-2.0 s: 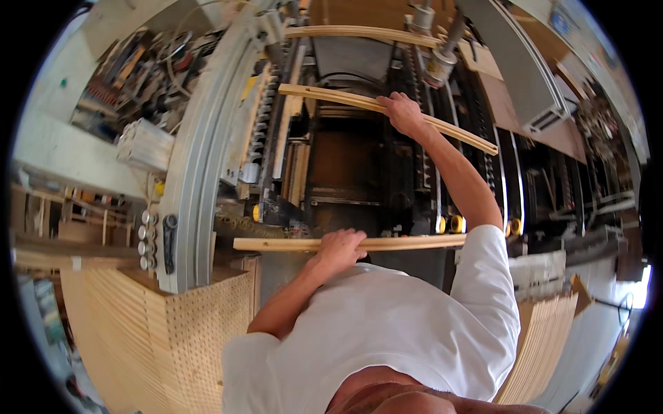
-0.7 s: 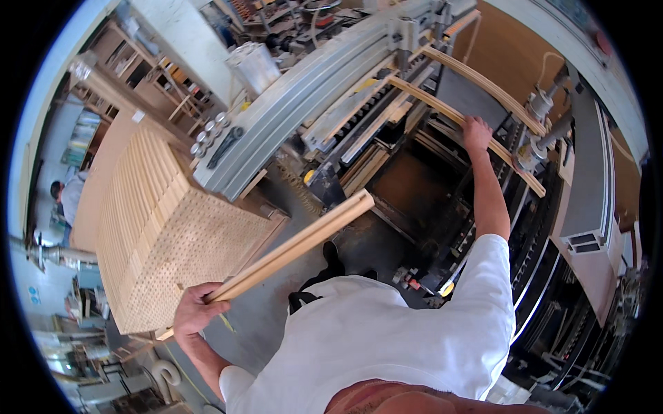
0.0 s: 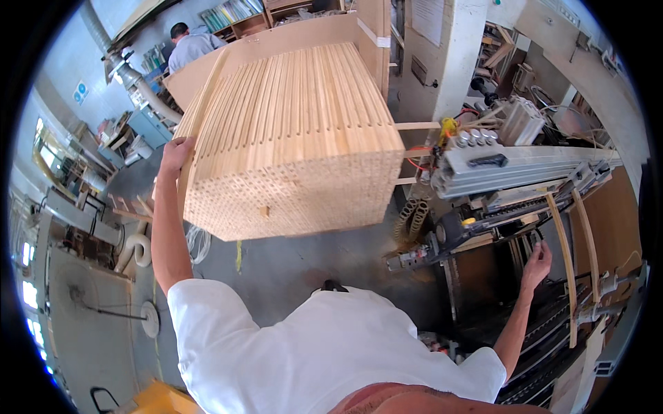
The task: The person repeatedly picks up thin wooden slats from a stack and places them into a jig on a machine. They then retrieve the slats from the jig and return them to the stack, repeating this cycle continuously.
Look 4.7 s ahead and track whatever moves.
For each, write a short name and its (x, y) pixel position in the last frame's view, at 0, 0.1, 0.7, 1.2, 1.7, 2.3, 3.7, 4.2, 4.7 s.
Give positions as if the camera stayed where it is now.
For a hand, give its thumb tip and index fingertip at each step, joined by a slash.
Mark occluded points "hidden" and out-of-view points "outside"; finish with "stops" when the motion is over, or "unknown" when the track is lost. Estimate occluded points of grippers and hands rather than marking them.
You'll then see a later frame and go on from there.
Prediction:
curved grooved wooden slat: (194, 129) (202, 122) (209, 113) hidden hidden hidden hidden hidden hidden
left hand: (195, 137)/(194, 143) (196, 126)/(191, 131) (229, 99)/(223, 101) (209, 173)/(209, 151) (200, 175)/(197, 151) (313, 368)/(326, 366) outside stops
right hand: (540, 245)/(545, 242) (517, 252)/(522, 249) (432, 312)/(434, 312) (402, 328)/(404, 326) (371, 343)/(374, 343) outside outside outside outside

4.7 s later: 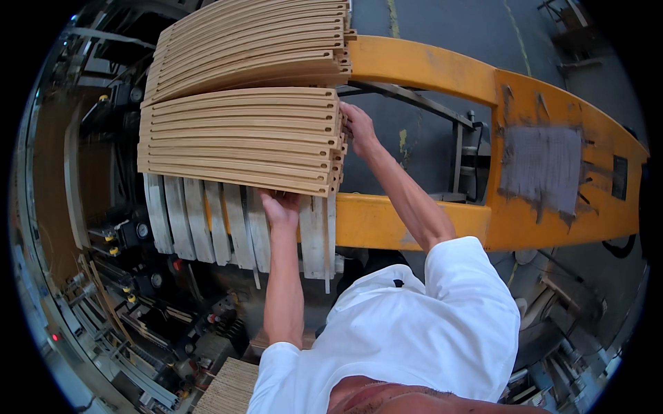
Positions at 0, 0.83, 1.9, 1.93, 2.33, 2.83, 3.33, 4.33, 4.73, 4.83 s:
bundle of curved wooden slats: (240, 135) (243, 137) (235, 221) (234, 225) (243, 241) (234, 229) (243, 231) (243, 246) (224, 290) (227, 254)
left hand: (257, 181)/(275, 170) (236, 185)/(248, 169) (255, 253)/(256, 233) (257, 255)/(257, 236) (252, 268)/(255, 248) (222, 249)/(234, 237) (218, 248)/(230, 236) (222, 264)/(236, 247) (227, 261)/(239, 246) (225, 267)/(238, 251)
right hand: (343, 104)/(338, 109) (222, 88)/(232, 86) (235, 166)/(238, 163) (234, 169)/(237, 166) (232, 171)/(241, 171) (384, 219)/(372, 228) (358, 213)/(341, 214) (359, 247)/(354, 243) (320, 290)/(321, 279) (289, 296)/(284, 289)

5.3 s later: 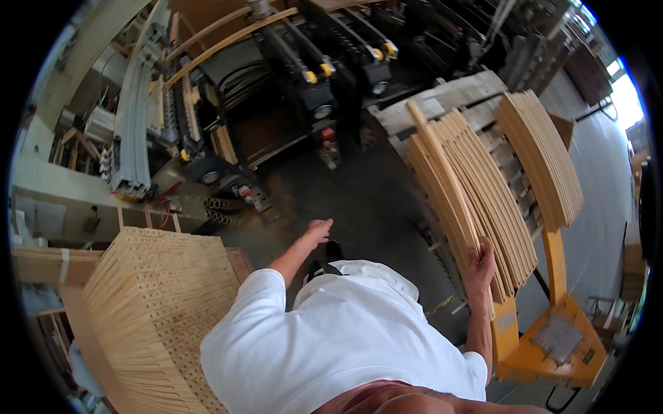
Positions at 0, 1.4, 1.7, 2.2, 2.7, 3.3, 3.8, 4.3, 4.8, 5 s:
curved grooved wooden slat: (228, 41) (228, 41) (228, 41) (228, 41) (228, 41) (228, 41) (228, 41) (226, 42) (233, 54) (253, 74)
curved grooved wooden slat: (461, 202) (247, 43) (240, 36) (236, 18) (231, 17) (235, 18) (242, 23) (255, 20) (242, 31) (234, 32)
left hand: (333, 219)/(331, 223) (241, 91)/(239, 91) (216, 44)/(211, 44) (216, 36)/(209, 29) (217, 39)/(212, 33) (214, 39)/(210, 33) (215, 38)/(209, 30) (218, 35)/(219, 41) (217, 60)/(224, 61) (232, 80)/(242, 81)
right hand: (473, 248)/(479, 237) (252, 43)/(250, 45) (252, 41)/(251, 44) (259, 39)/(266, 41) (256, 41)/(262, 43) (255, 39)/(263, 41) (279, 48)/(287, 49) (301, 48)/(308, 54) (307, 45)/(309, 41) (293, 42)/(290, 34)

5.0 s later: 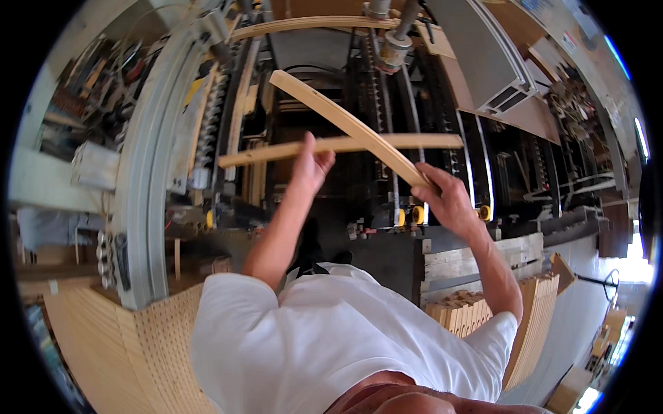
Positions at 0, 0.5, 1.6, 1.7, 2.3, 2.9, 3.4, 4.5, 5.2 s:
curved grooved wooden slat: (337, 145) (309, 274) (294, 278) (301, 289) (305, 279) (297, 290) (199, 384) outside (148, 410)
curved grooved wooden slat: (357, 129) (339, 107) (340, 52) (343, 63) (324, 67) (323, 65) (327, 57) stops
left hand: (307, 135)/(318, 142) (302, 264)/(313, 266) (295, 288)/(302, 285) (291, 285)/(299, 282) (292, 275)/(300, 272) (293, 284)/(295, 280) (187, 393)/(192, 374) outside (135, 404)/(140, 404)
right hand: (418, 190)/(420, 167) (339, 111)/(336, 97) (325, 70)/(324, 68) (323, 61)/(323, 58) (321, 66)/(320, 66) (321, 66)/(319, 64) (303, 318)/(277, 303) (180, 365)/(162, 355) (331, 305)/(335, 296)

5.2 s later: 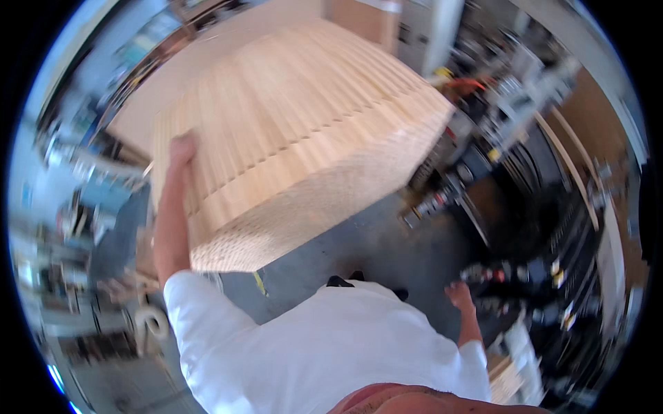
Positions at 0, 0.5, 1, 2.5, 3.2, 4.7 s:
curved grooved wooden slat: (572, 171) (572, 171) (572, 171) (523, 229) (454, 223) (166, 181)
curved grooved wooden slat: hidden hidden (442, 397) (559, 191) (561, 174) (568, 173)
left hand: (187, 134)/(184, 142) (412, 127)/(411, 113) (467, 285)/(469, 281) (501, 231)/(503, 224) (438, 236)/(436, 228) (163, 154)/(157, 168)
right hand: (443, 288)/(448, 286) (480, 309)/(487, 305) (443, 393)/(454, 394) (559, 190)/(559, 182) (561, 174)/(560, 171) (451, 207)/(450, 201)

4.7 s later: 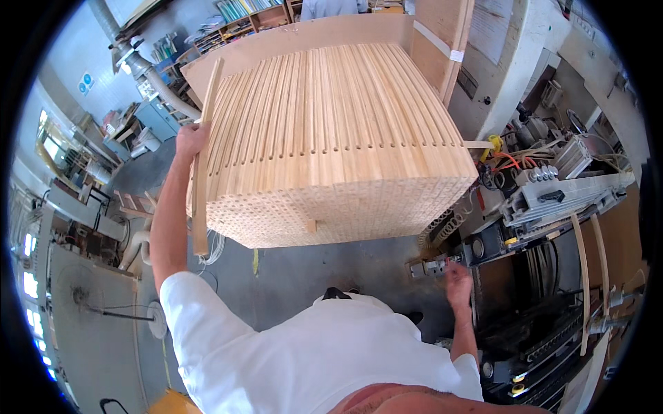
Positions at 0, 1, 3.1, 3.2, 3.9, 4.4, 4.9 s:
curved grooved wooden slat: (584, 282) (584, 282) (522, 323) (521, 323) (482, 303) (492, 306) (469, 217)
curved grooved wooden slat: hidden hidden (574, 297) (574, 297) (583, 282) (583, 285) (587, 296)
left hand: (207, 123)/(201, 132) (303, 62)/(308, 50) (493, 328)/(501, 323) (491, 326)/(499, 320) (450, 306)/(456, 294) (452, 307)/(460, 293) (381, 270)/(374, 249)
right hand: (447, 272)/(449, 266) (425, 349)/(434, 346) (569, 300)/(573, 291) (570, 297)/(573, 289) (578, 281)/(581, 278) (580, 282)/(581, 280) (576, 276)/(580, 272)

